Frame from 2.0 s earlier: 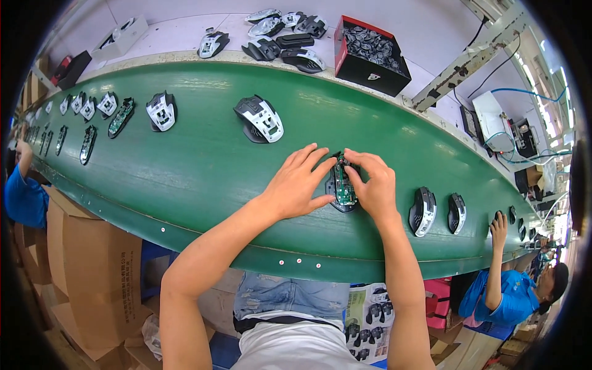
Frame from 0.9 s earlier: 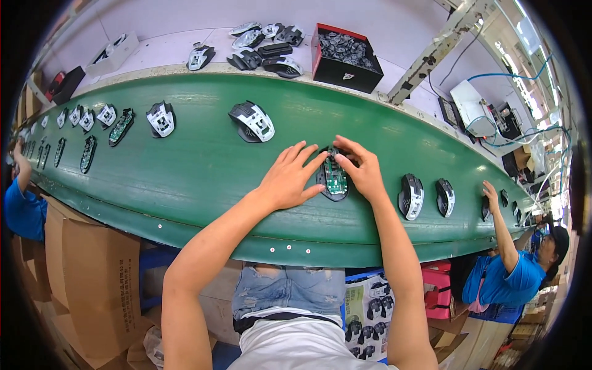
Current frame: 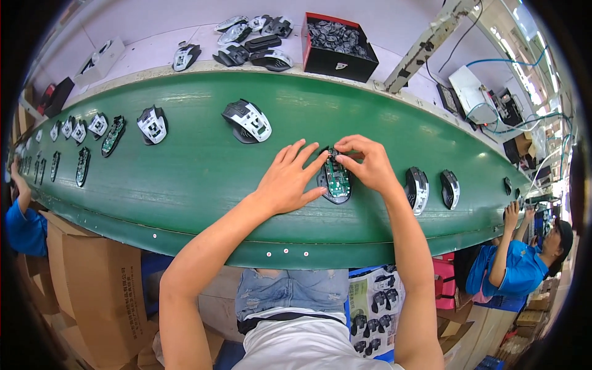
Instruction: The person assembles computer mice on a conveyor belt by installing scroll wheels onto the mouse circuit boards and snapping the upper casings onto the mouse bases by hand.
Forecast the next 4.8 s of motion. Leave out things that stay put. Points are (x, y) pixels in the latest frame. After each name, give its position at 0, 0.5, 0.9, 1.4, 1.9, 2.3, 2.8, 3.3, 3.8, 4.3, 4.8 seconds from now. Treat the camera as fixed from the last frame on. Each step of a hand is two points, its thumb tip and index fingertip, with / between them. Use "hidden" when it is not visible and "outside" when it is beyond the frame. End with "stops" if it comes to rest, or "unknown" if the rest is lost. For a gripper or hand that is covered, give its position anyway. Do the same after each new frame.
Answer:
black mouse base with green circuit board: (335, 177) (335, 176) (347, 179) (352, 176) (371, 174) (371, 174) (371, 174) (371, 174) (371, 174) (367, 181) (374, 181)
black and silver mouse upper casing: (247, 121) (247, 121) (263, 125) (256, 122) (275, 125) (284, 137) (291, 144) (400, 153) (370, 165) (374, 175) (381, 175)
small black scroll wheel: (333, 154) (334, 153) (350, 156) (360, 155) (375, 161) (375, 161) (375, 161) (375, 161) hidden hidden hidden
left hand: (321, 190)/(326, 153) (319, 188)/(322, 151) (272, 145)/(277, 116) (262, 135)/(259, 103) (278, 135)/(280, 112) (276, 138)/(278, 119) (278, 137)/(278, 108) (320, 164)/(323, 139) (325, 179)/(330, 159) (327, 179)/(331, 158) (332, 181)/(336, 164)
right hand: (340, 159)/(338, 149) (339, 155)/(335, 141) (331, 161)/(335, 142) (336, 152)/(340, 138) (287, 160)/(296, 114) (284, 159)/(294, 108) (291, 170)/(301, 116) (399, 153)/(397, 135) (364, 172)/(377, 151) (373, 152)/(373, 140) (384, 151)/(375, 144)

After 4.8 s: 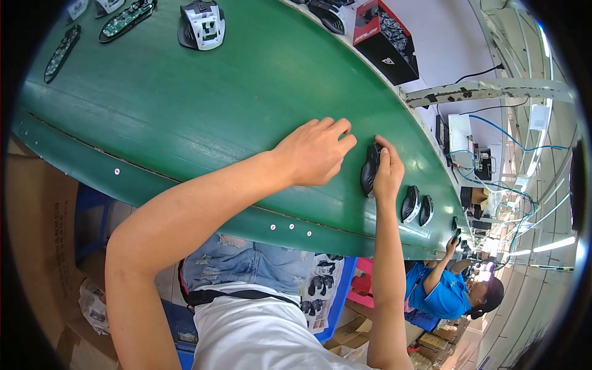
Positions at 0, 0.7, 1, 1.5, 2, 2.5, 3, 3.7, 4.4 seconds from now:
black mouse base with green circuit board: (368, 173) (376, 178) (383, 182) (379, 199) (350, 205) (396, 171) (422, 190) stops
black and silver mouse upper casing: (372, 169) (392, 179) (404, 181) (389, 196) (361, 205) (400, 171) (426, 190) stops
black mouse base with green circuit board: (128, 20) (128, 20) (128, 20) (128, 20) (128, 20) (128, 20) (128, 20) (156, 16) (351, 145)
left hand: (334, 157)/(346, 142) (350, 158)/(344, 133) (351, 176)/(357, 149) (337, 199)/(364, 179) (344, 182)/(346, 154) (295, 68)/(296, 44) (242, 17)/outside (201, 20)/(166, 10) (334, 135)/(338, 111)
right hand: (387, 148)/(380, 137) (343, 172)/(379, 145) (356, 181)/(389, 147) (345, 203)/(367, 178) (356, 183)/(358, 160) (380, 166)/(400, 155) (399, 34)/(404, 26) (387, 24)/(394, 24) (367, 127)/(369, 114)

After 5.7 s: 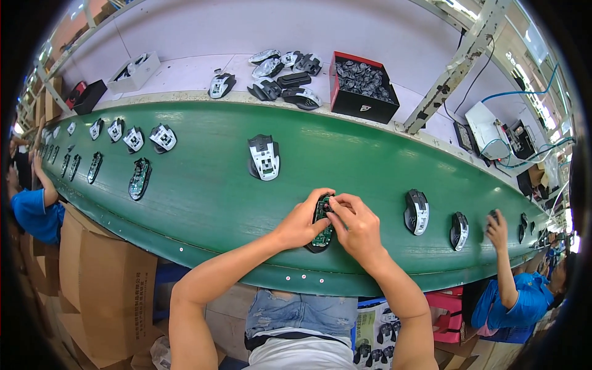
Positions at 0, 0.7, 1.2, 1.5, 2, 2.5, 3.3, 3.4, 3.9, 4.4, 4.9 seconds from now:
black mouse base with green circuit board: (321, 223) (323, 222) (324, 234) (314, 202) (312, 195) (315, 194) (332, 199) (323, 198) (315, 201) (292, 211) (289, 195)
black and silver mouse upper casing: (264, 157) (264, 157) (291, 151) (343, 161) (322, 184) (319, 189) (327, 216) (319, 214) (313, 213) (298, 208) (293, 191)
small black scroll wheel: (327, 204) (332, 200) (343, 219) (326, 183) hidden hidden hidden hidden hidden hidden hidden
left hand: (329, 224)/(333, 192) (325, 224)/(338, 185) (326, 233)/(337, 212) (314, 189)/(314, 165) (304, 177)/(320, 159) (303, 185)/(321, 157) (334, 212)/(332, 175) (314, 193)/(315, 181) (291, 176)/(305, 186) (273, 157)/(289, 192) (259, 153)/(289, 164)
right hand: (330, 215)/(332, 202) (343, 176)/(346, 154) (285, 146)/(285, 124) (346, 156)/(355, 122) (319, 188)/(337, 154) (314, 204)/(333, 165) (332, 198)/(333, 177) (321, 197)/(326, 181) (306, 203)/(323, 191) (283, 221)/(301, 197) (290, 213)/(303, 202)

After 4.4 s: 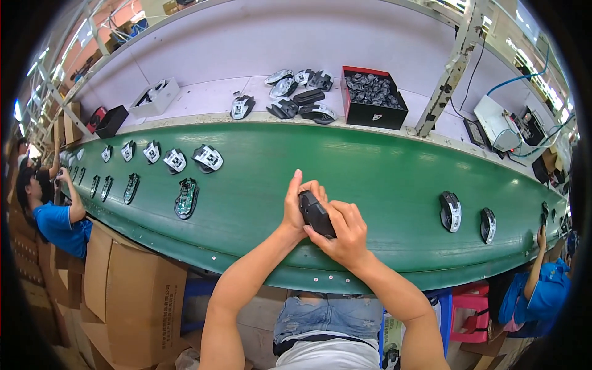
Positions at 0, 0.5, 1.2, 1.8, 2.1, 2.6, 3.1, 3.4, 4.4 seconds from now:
black mouse base with green circuit board: (315, 216) (312, 203) (368, 203) (424, 208) (436, 215) stops
black and silver mouse upper casing: (321, 213) (316, 199) (370, 199) (427, 205) (438, 212) stops
black mouse base with green circuit board: (186, 198) (186, 198) (186, 198) (245, 200) (341, 206) (337, 212) (335, 211) (337, 211) (351, 213)
black and silver mouse upper casing: (207, 158) (207, 158) (207, 158) (207, 158) (207, 158) (207, 158) (207, 158) (207, 158) (225, 158)
small black scroll wheel: hidden hidden hidden hidden hidden (371, 91) (342, 193) (341, 193) (349, 196)
left hand: (295, 169)/(312, 200) (282, 167)/(310, 175) (216, 183)/(204, 166) (264, 211)/(249, 190) (351, 221)/(348, 195) (342, 223)/(344, 200) (343, 230)/(331, 182) (345, 231)/(332, 184) (339, 231)/(332, 183)
right hand: (308, 227)/(323, 203) (314, 219)/(325, 209) (394, 243)/(392, 238) (418, 201)/(426, 178) (366, 110)/(364, 102) (363, 94)/(369, 88) (343, 201)/(340, 186) (345, 200)/(339, 187) (220, 170)/(219, 149)

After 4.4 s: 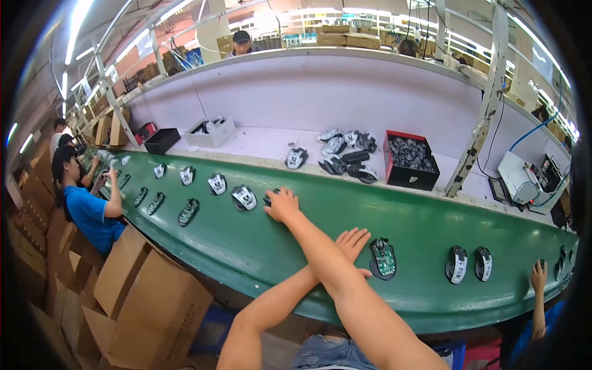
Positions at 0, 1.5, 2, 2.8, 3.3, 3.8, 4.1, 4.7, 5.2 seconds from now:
black mouse base with green circuit board: (382, 259) (382, 259) (382, 259) (396, 260) (392, 273) (441, 319) (465, 304) (452, 266) (458, 271)
black and silver mouse upper casing: (273, 200) (394, 251) (395, 257) (403, 259) (395, 271) (443, 317) (471, 300) (454, 263) (460, 269)
black and silver mouse upper casing: (243, 198) (243, 198) (243, 198) (243, 198) (243, 198) (243, 198) (243, 198) (245, 204) (338, 245)
left hand: (368, 276)/(367, 233) (376, 297)/(384, 272) (360, 257)/(359, 246) (360, 254)/(361, 243) (369, 263)/(375, 246) (370, 258)/(374, 243) (370, 256)/(373, 242) (257, 194)/(236, 182) (310, 206)/(295, 180)
right hand: (266, 210)/(267, 191) (395, 259)/(402, 233) (427, 225)/(436, 199) (400, 270)/(415, 241) (410, 264)/(386, 258) (468, 325)/(425, 309) (494, 312)/(476, 276) (451, 267)/(454, 251) (369, 249)/(376, 220)

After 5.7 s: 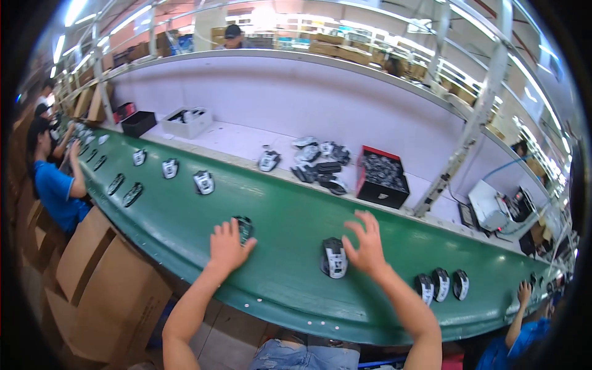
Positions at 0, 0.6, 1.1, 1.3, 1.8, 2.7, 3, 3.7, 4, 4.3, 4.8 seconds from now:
black mouse base with green circuit board: (240, 232) (321, 249) (326, 247) (326, 248) (328, 256) (334, 259) (334, 260) (340, 259) (344, 271) stops
black and silver mouse upper casing: (334, 257) (334, 257) (334, 257) (334, 257) (334, 257) (334, 257) (334, 257) (355, 265) (370, 264) (336, 263) (344, 261)
small black scroll wheel: hidden hidden hidden hidden (349, 237) (340, 245) (340, 245) (341, 246) (343, 258) hidden hidden
left hand: (252, 242)/(231, 220) (323, 254)/(324, 233) (331, 259)/(330, 229) (331, 263)/(331, 231) (331, 278)/(329, 236) (331, 283)/(332, 240) (332, 282)/(333, 242) (341, 283)/(333, 243) (339, 279)/(334, 252) (320, 254)/(323, 249) (324, 256)/(325, 252)
right hand: (346, 240)/(348, 226) (377, 186)/(381, 181) (385, 180)/(387, 177) (388, 168)/(388, 166) (353, 235)/(348, 234) (337, 250)/(344, 241) (340, 248)/(345, 241) (362, 252)/(370, 231) (376, 268)/(378, 252) (344, 274)/(345, 256) (346, 276)/(345, 259)

